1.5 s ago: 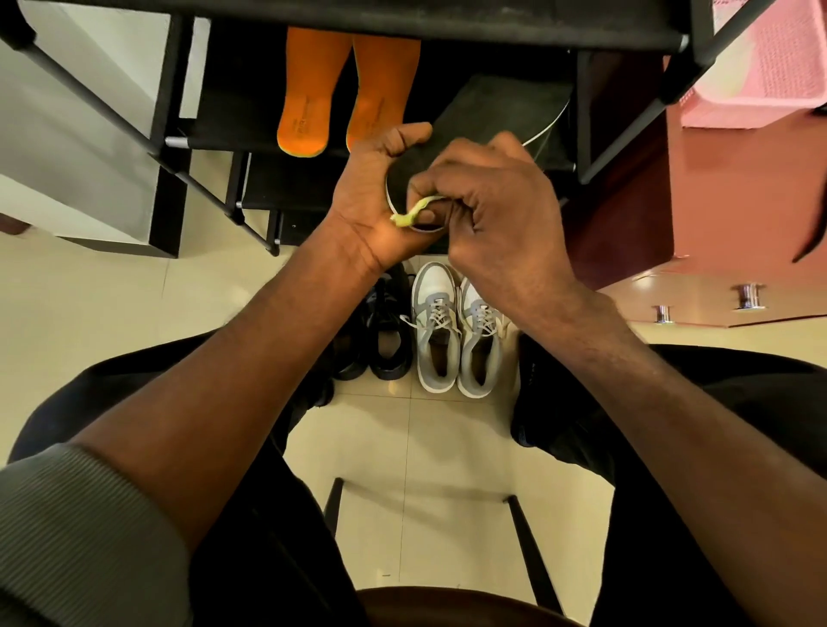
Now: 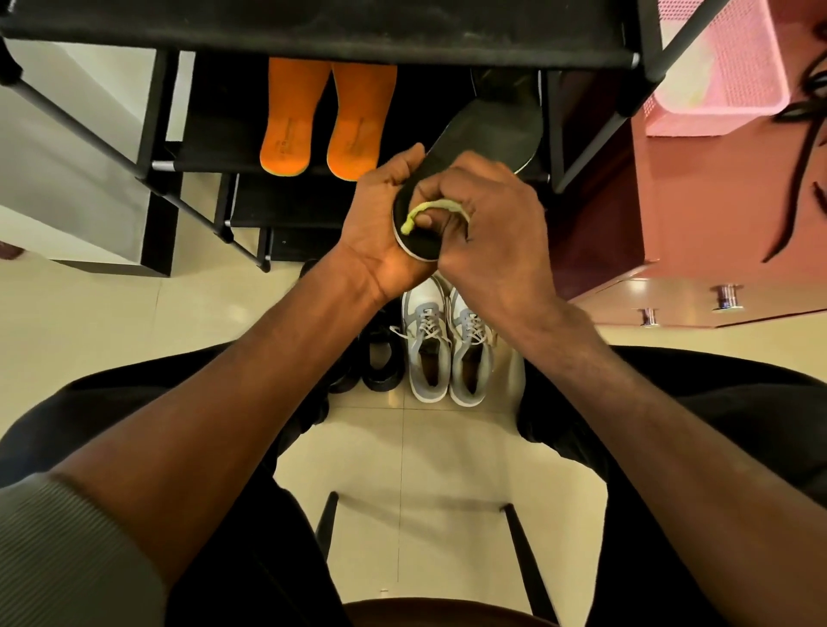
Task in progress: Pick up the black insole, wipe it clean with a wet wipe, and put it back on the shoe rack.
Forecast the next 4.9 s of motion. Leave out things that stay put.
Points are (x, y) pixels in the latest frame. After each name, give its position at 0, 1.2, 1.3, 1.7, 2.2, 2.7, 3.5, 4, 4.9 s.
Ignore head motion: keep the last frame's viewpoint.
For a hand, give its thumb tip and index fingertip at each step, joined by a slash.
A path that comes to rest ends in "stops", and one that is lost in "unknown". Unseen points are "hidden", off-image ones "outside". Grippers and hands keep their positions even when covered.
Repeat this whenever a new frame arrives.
plain black insole: (470, 142) (402, 240) (388, 230) (421, 241) (424, 233) (404, 228) (374, 206) (347, 243) (414, 123)
black insole with chalk marks: (507, 85) (507, 85) (507, 85) (507, 85) (507, 85) (507, 85) (507, 85) (507, 85) (499, 124)
yellow wet wipe: (432, 211) (450, 204) (421, 208) (477, 176) (449, 182) (510, 154) (482, 209) (444, 261) (496, 200)
left hand: (442, 157)/(477, 180) (425, 172)/(458, 180) (413, 154)/(462, 176) (444, 171)/(493, 193) (439, 169)/(488, 190) (433, 166)/(473, 191) (365, 168)/(381, 179) (374, 164)/(385, 162) (412, 144)/(406, 157)
right hand: (432, 217)/(413, 208) (448, 181)/(444, 166) (417, 207)/(413, 186) (479, 157)/(475, 139) (453, 177)/(444, 159) (520, 148)/(506, 127) (494, 211)/(472, 180) (405, 236)/(415, 242) (506, 149)/(523, 179)

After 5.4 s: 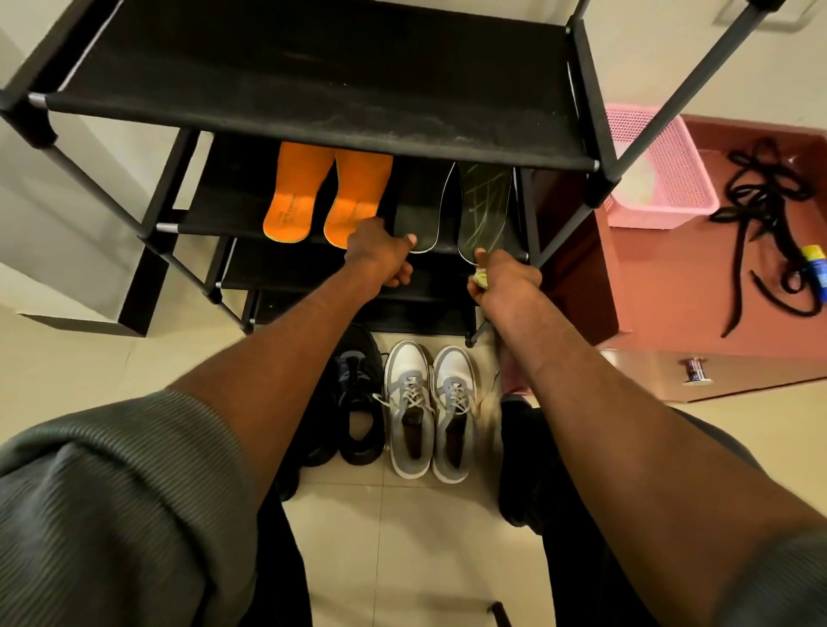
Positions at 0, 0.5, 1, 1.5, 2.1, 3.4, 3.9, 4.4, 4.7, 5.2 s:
black insole with chalk marks: (483, 209) (476, 213) (430, 242) (365, 293) (434, 307) (397, 322) (400, 322) (400, 325) (437, 332) (464, 333)
yellow wet wipe: (479, 278) (470, 284) (453, 319) (497, 339) (510, 226) (458, 244) (472, 242) (463, 254) (460, 268) (502, 233)
left hand: (409, 235)/(384, 228) (397, 242)/(364, 222) (399, 190)/(405, 227) (314, 189)/(404, 244) (445, 222)/(492, 269) (460, 236)/(470, 240) (442, 262)/(455, 216) (439, 230)/(461, 240) (456, 232)/(508, 250) (478, 235)/(529, 267)
right hand: (479, 258)/(488, 262) (458, 259)/(464, 266) (428, 289)/(434, 296) (480, 314)/(474, 302) (503, 217)/(514, 206) (456, 232)/(449, 215) (468, 223)/(465, 209) (458, 241)/(449, 227) (463, 227)/(462, 220) (504, 208)/(508, 199)

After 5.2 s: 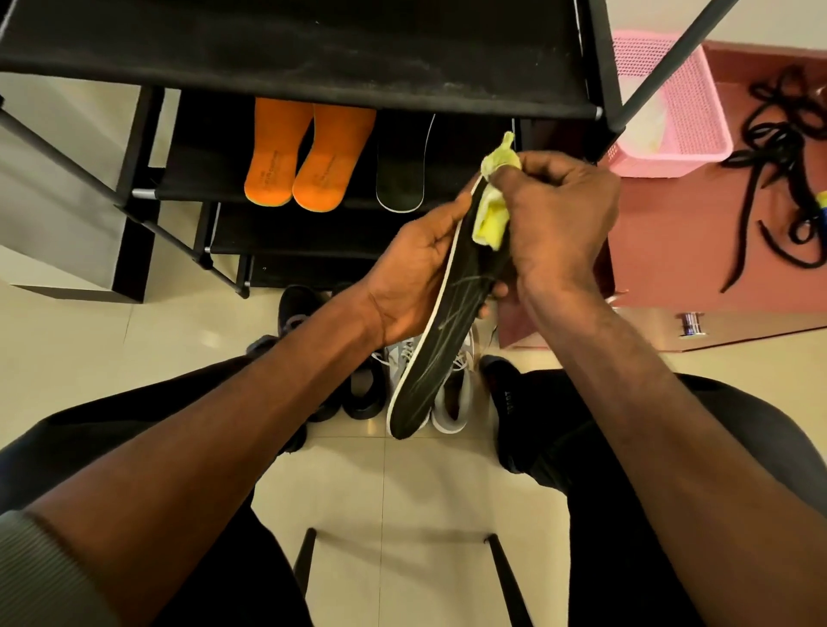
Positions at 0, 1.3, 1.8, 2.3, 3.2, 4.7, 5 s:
black insole with chalk marks: (452, 304) (431, 302) (425, 289) (439, 289) (424, 275) (418, 286) (436, 299)
yellow wet wipe: (494, 194) (472, 203) (451, 242) (502, 190) (478, 223) (438, 243) (507, 211)
left hand: (468, 198)/(521, 231) (460, 203)/(514, 231) (439, 189)/(486, 206) (458, 191)/(514, 225) (431, 179)/(471, 204) (433, 194)/(469, 214) (463, 207)/(501, 243)
right hand: (496, 166)/(500, 155) (479, 170)/(478, 156) (457, 218)/(447, 206) (514, 170)/(505, 157) (487, 203)/(479, 183) (441, 237)/(427, 223) (507, 181)/(503, 171)

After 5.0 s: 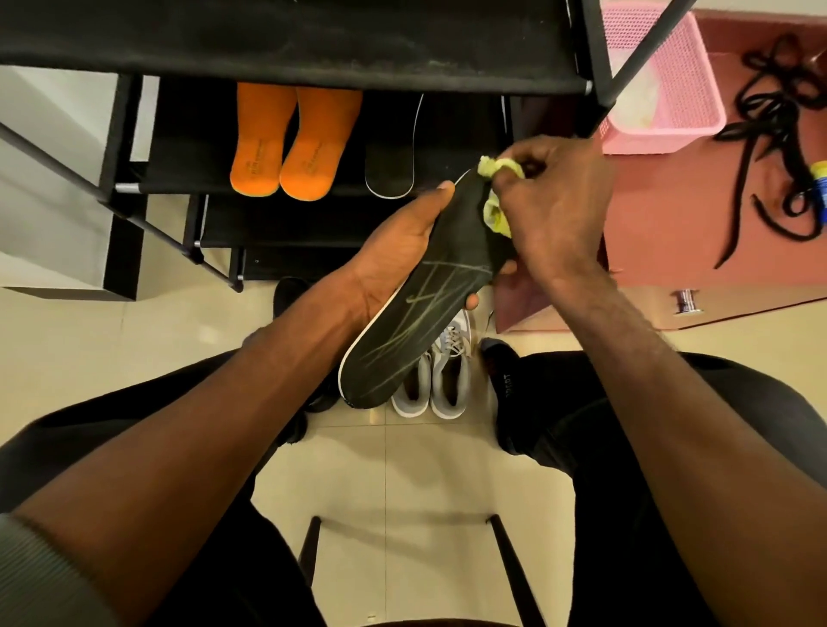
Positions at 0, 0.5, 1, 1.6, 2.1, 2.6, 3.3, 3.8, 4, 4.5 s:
black insole with chalk marks: (429, 284) (417, 275) (417, 270) (414, 279) (407, 273) (404, 275) (401, 279) (417, 293) (401, 291) (418, 295)
yellow wet wipe: (498, 193) (456, 220) (510, 162) (489, 201) (452, 228) (461, 225) (426, 223) (495, 190) (427, 197) (462, 198)
left hand: (453, 190)/(492, 226) (428, 175)/(475, 201) (425, 153)/(469, 193) (433, 173)/(476, 197) (412, 167)/(450, 185) (404, 169)/(445, 182) (412, 175)/(452, 193) (441, 180)/(487, 205) (410, 184)/(454, 198) (421, 191)/(467, 210)
right hand: (497, 162)/(492, 152) (457, 198)/(447, 184) (514, 143)/(511, 124) (493, 172)/(492, 161) (455, 207)/(450, 194) (468, 209)/(458, 204) (438, 227)/(428, 204) (507, 171)/(500, 155) (433, 207)/(428, 188) (467, 191)/(461, 168)

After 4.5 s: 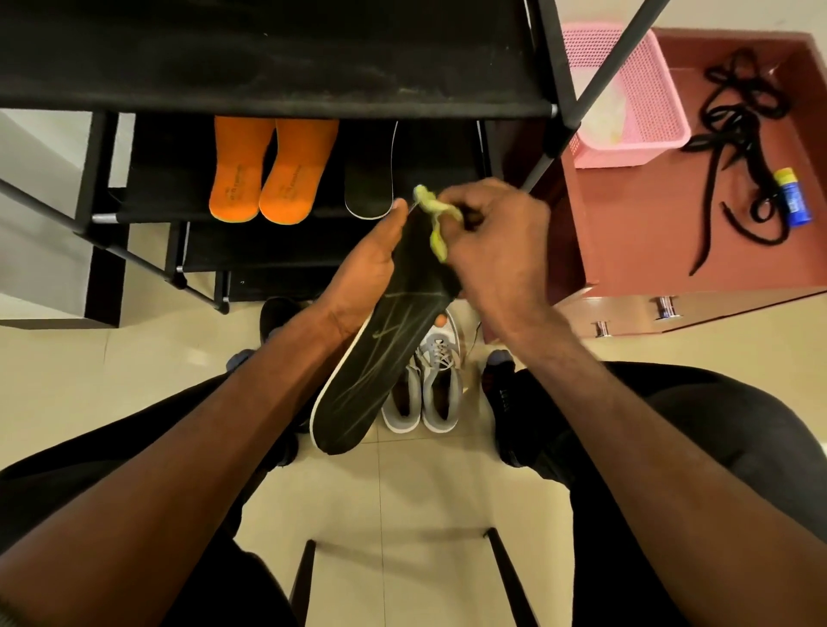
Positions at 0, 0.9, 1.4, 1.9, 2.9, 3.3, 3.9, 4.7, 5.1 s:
black insole with chalk marks: (398, 317) (357, 280) (381, 287) (365, 298) (381, 300) (368, 306) (362, 280) (376, 267) (366, 275)
yellow wet wipe: (437, 220) (405, 246) (487, 172) (383, 226) (449, 203) (397, 234) (457, 198) (411, 225) (371, 256)
left hand: (396, 215)/(442, 232) (352, 202)/(405, 235) (372, 163)/(442, 197) (375, 182)/(428, 219) (396, 196)/(442, 216) (369, 196)/(425, 228) (372, 195)/(405, 203) (359, 171)/(419, 202) (354, 183)/(408, 211)
right hand: (441, 213)/(435, 192) (416, 244)/(394, 228) (500, 161)/(492, 138) (393, 237)/(386, 216) (456, 206)/(445, 181) (406, 234)/(392, 213) (458, 206)/(447, 184) (419, 232)/(414, 213) (393, 272)/(366, 245)

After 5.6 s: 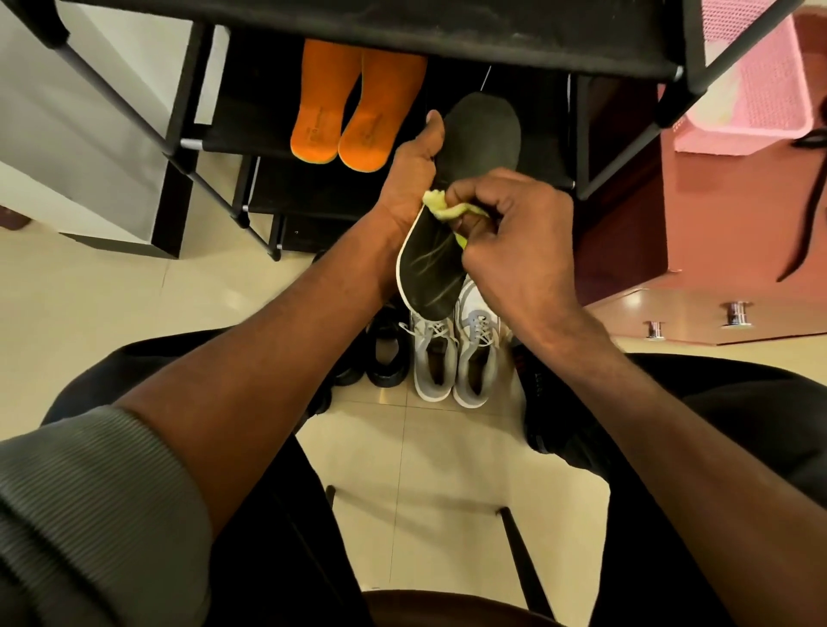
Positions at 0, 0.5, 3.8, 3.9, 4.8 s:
black insole with chalk marks: (452, 207) (461, 220) hidden (450, 199) (487, 206)
yellow wet wipe: (451, 211) (469, 182) (512, 176) (539, 164) (504, 191)
left hand: (444, 125)/(481, 148) (466, 133)/(524, 174) unknown
right hand: (469, 222)/(446, 194) (485, 200)/(462, 170) (509, 167)/(518, 146) (534, 158)/(546, 144) (509, 184)/(504, 186)

